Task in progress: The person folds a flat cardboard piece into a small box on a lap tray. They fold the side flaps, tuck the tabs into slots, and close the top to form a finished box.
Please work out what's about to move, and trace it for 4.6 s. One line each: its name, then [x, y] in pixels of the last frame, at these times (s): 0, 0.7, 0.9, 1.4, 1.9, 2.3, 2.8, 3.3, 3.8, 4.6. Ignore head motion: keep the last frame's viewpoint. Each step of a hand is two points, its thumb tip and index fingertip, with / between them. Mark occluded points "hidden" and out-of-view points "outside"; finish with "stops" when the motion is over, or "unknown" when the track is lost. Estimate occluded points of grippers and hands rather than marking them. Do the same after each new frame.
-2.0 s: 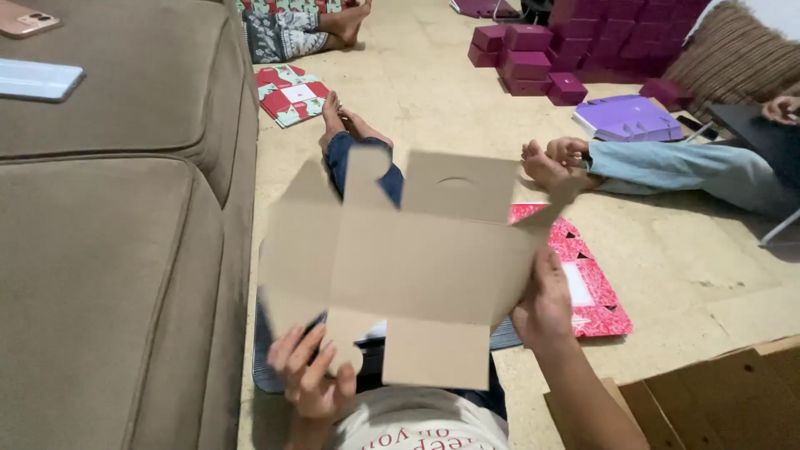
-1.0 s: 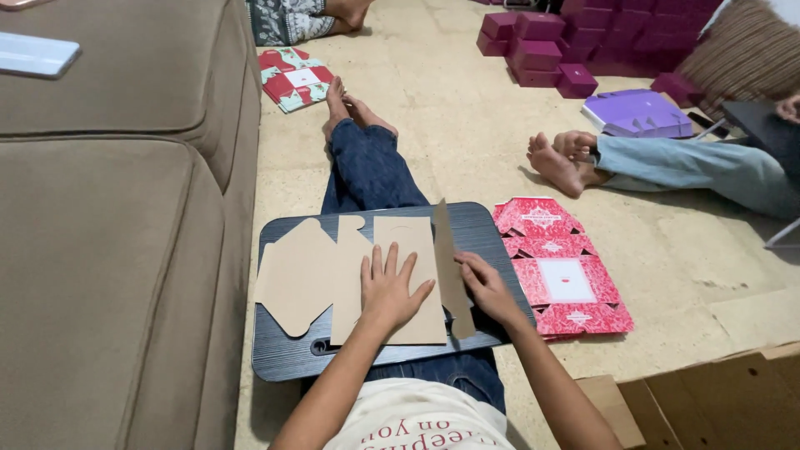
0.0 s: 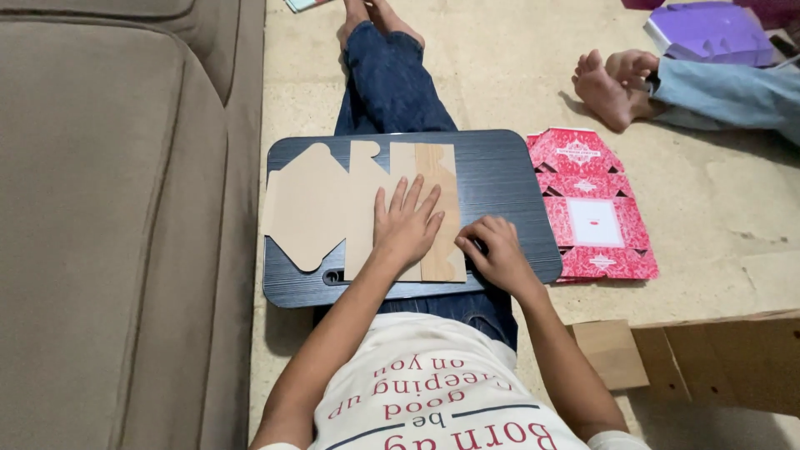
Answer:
brown die-cut cardboard box blank: [365, 210] [366, 210] [364, 211] [364, 210] [364, 210] [364, 211] [363, 212] [363, 209] [403, 200] [411, 197]
left hand: [444, 213]/[438, 191] [443, 214]/[438, 191] [443, 215]/[438, 190] [443, 213]/[438, 191] [443, 213]/[438, 191] [443, 213]/[438, 190] [444, 212]/[437, 189] [443, 199]/[440, 183] [433, 220]/[458, 168] [373, 217]/[458, 176]
right hand: [457, 242]/[459, 241] [456, 180]/[461, 182] [456, 220]/[461, 219] [457, 214]/[459, 216] [453, 168]/[455, 173] [458, 212]/[460, 201] [436, 250]/[431, 225] [490, 208]/[480, 208] [425, 232]/[445, 195] [436, 222]/[438, 203]

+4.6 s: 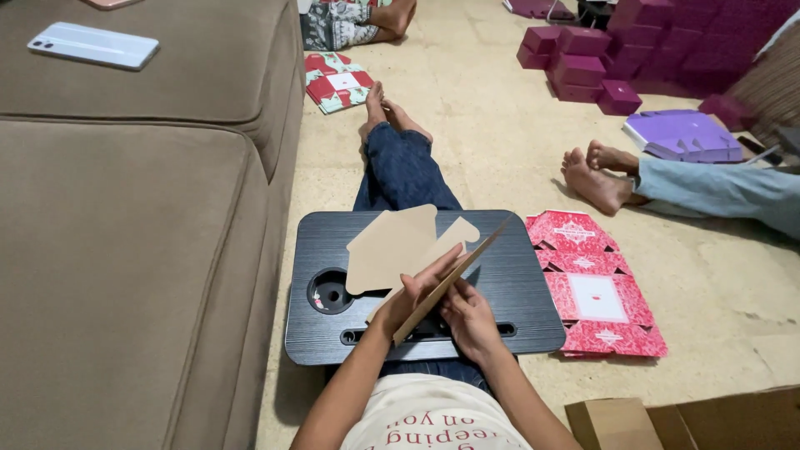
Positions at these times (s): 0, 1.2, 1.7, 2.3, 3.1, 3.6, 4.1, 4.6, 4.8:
brown die-cut cardboard box blank: [422, 265] [436, 285] [455, 275] [437, 269] [434, 269] [433, 268] [430, 267] [441, 286] [464, 297]
left hand: [391, 279]/[464, 247] [366, 298]/[364, 308] [429, 340]/[441, 318] [427, 311]/[428, 325] [416, 302]/[425, 324] [419, 298]/[430, 316] [408, 292]/[419, 305] [397, 294]/[406, 301] [415, 300]/[423, 316]
right hand: [445, 289]/[447, 273] [455, 288]/[450, 282] [481, 280]/[457, 271] [447, 290]/[449, 285] [438, 305]/[434, 330] [442, 299]/[432, 327] [442, 302]/[431, 327] [423, 309]/[429, 320] [432, 302]/[437, 303]

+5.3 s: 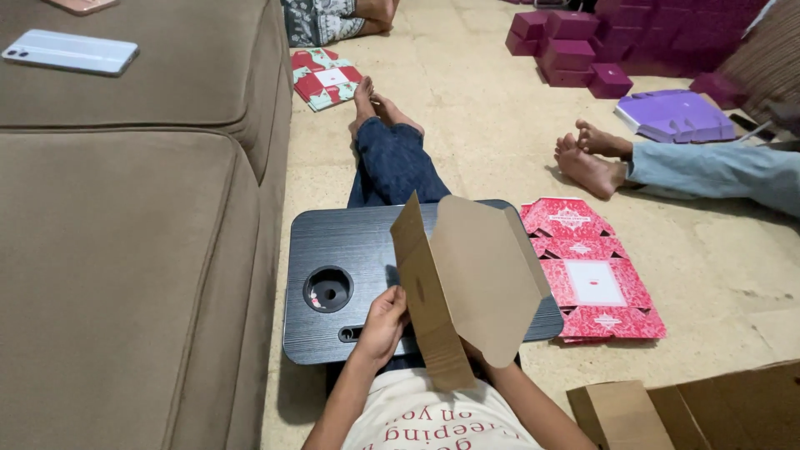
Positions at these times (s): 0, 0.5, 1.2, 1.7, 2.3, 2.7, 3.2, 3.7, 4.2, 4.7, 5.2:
brown die-cut cardboard box blank: [465, 285] [455, 298] [390, 304] [427, 257] [431, 264] [435, 262] [422, 262] [417, 261] [416, 260] [425, 258] [455, 247]
left hand: [404, 287]/[415, 296] [409, 290]/[421, 305] [434, 312]/[436, 304] [439, 314]/[446, 313] [411, 297]/[426, 321] [414, 296]/[429, 320] [409, 296]/[420, 317] [410, 294]/[419, 312] [407, 290]/[421, 310] [410, 291]/[415, 298] [399, 289]/[400, 278]
right hand: [440, 293]/[443, 271] [448, 301]/[446, 260] [444, 286]/[441, 273] [442, 296]/[447, 290] [436, 299]/[440, 321] [441, 291]/[440, 322] [441, 289]/[440, 320] [447, 287]/[444, 321] [445, 292]/[444, 329] [436, 295]/[441, 331] [443, 294]/[429, 297]

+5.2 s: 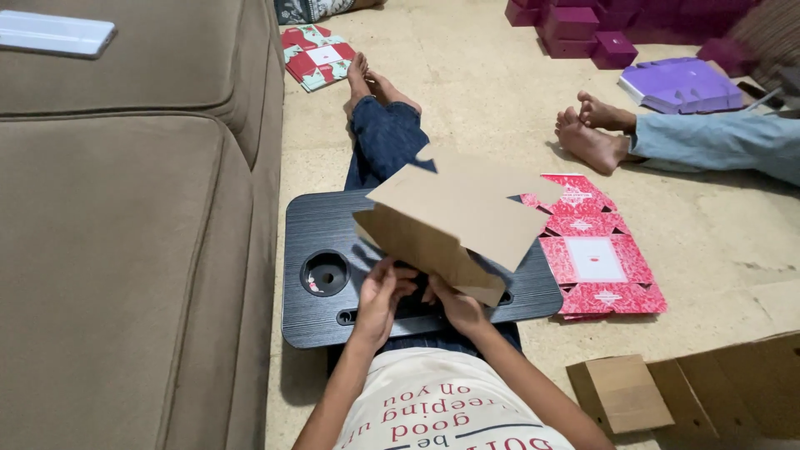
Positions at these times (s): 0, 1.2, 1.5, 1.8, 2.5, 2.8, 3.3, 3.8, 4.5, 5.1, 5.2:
brown die-cut cardboard box blank: [450, 225] [448, 225] [441, 237] [440, 236] [439, 246] [431, 244] [442, 247] [447, 244] [446, 241] stops
left hand: [394, 269]/[395, 259] [389, 276]/[372, 265] [386, 271]/[386, 260] [358, 277]/[392, 255] [359, 260]/[381, 255] [358, 261]/[377, 249] [384, 273]/[401, 281] [395, 275]/[400, 302] [403, 276]/[407, 299] [387, 271]/[414, 296] [395, 273]/[414, 298]
right hand: [439, 273]/[426, 276] [436, 272]/[471, 232] [430, 279]/[449, 240] [429, 276]/[425, 264] [430, 295]/[433, 266] [424, 308]/[427, 307] [420, 288]/[409, 299] [428, 271]/[420, 281] [418, 277]/[424, 314] [424, 276]/[421, 293] [425, 273]/[434, 295]

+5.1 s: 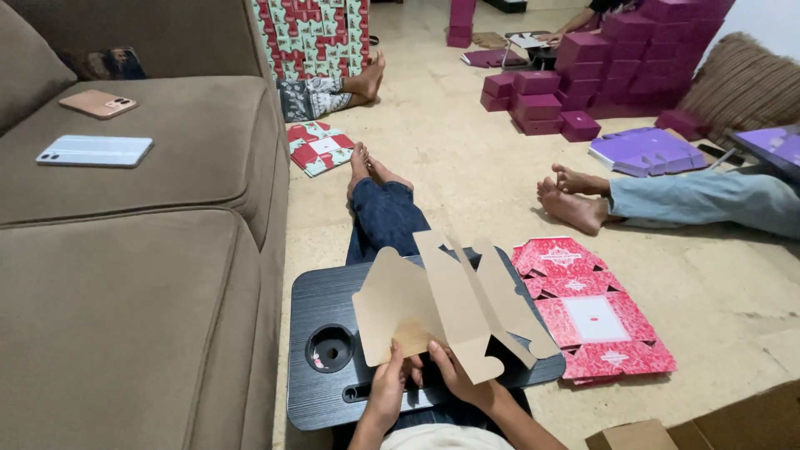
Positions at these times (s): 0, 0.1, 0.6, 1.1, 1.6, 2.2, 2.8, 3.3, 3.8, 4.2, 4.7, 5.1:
brown die-cut cardboard box blank: [450, 304] [449, 303] [450, 308] [449, 312] [440, 320] [429, 311] [433, 320] [431, 321] [427, 328] [419, 320] [430, 312] [421, 313]
left hand: [393, 342]/[421, 366] [401, 343]/[421, 368] [372, 345]/[399, 370] [371, 349]/[394, 381] [357, 351]/[381, 368] [416, 352]/[423, 370] [410, 349]/[419, 369] [406, 345]/[420, 364] [403, 345]/[412, 366] [394, 344]/[401, 363] [421, 349]/[428, 358] [417, 350]/[421, 350]
right hand: [429, 344]/[428, 362] [430, 341]/[440, 363] [431, 332]/[430, 364] [428, 346]/[427, 378] [425, 348]/[423, 371] [436, 335]/[436, 365] [434, 340]/[433, 370] [433, 339]/[432, 372] [427, 349]/[427, 369] [461, 345]/[427, 350] [434, 338]/[438, 364] [427, 344]/[438, 371]

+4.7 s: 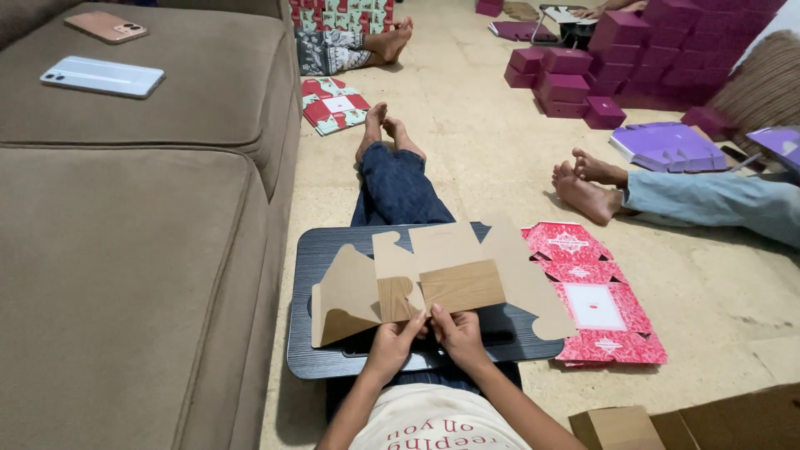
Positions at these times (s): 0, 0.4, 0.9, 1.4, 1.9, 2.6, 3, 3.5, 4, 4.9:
brown die-cut cardboard box blank: [435, 280] [426, 280] [421, 281] [413, 278] [405, 277] [404, 277] [391, 276] [388, 279] [385, 277] [389, 272]
left hand: [422, 315]/[427, 324] [418, 316]/[422, 316] [415, 310]/[415, 332] [410, 306]/[417, 332] [409, 306]/[424, 320] [423, 312]/[435, 330] [420, 310]/[427, 320] [431, 316]/[436, 326] [469, 311]/[462, 290] [473, 320]/[467, 298]
right hand: [436, 306]/[438, 331] [429, 311]/[437, 338] [432, 307]/[433, 339] [434, 302]/[435, 335] [441, 297]/[434, 328] [455, 290]/[442, 312] [470, 297]/[471, 313] [495, 296]/[501, 293] [462, 267]/[467, 265] [472, 321]/[467, 296]

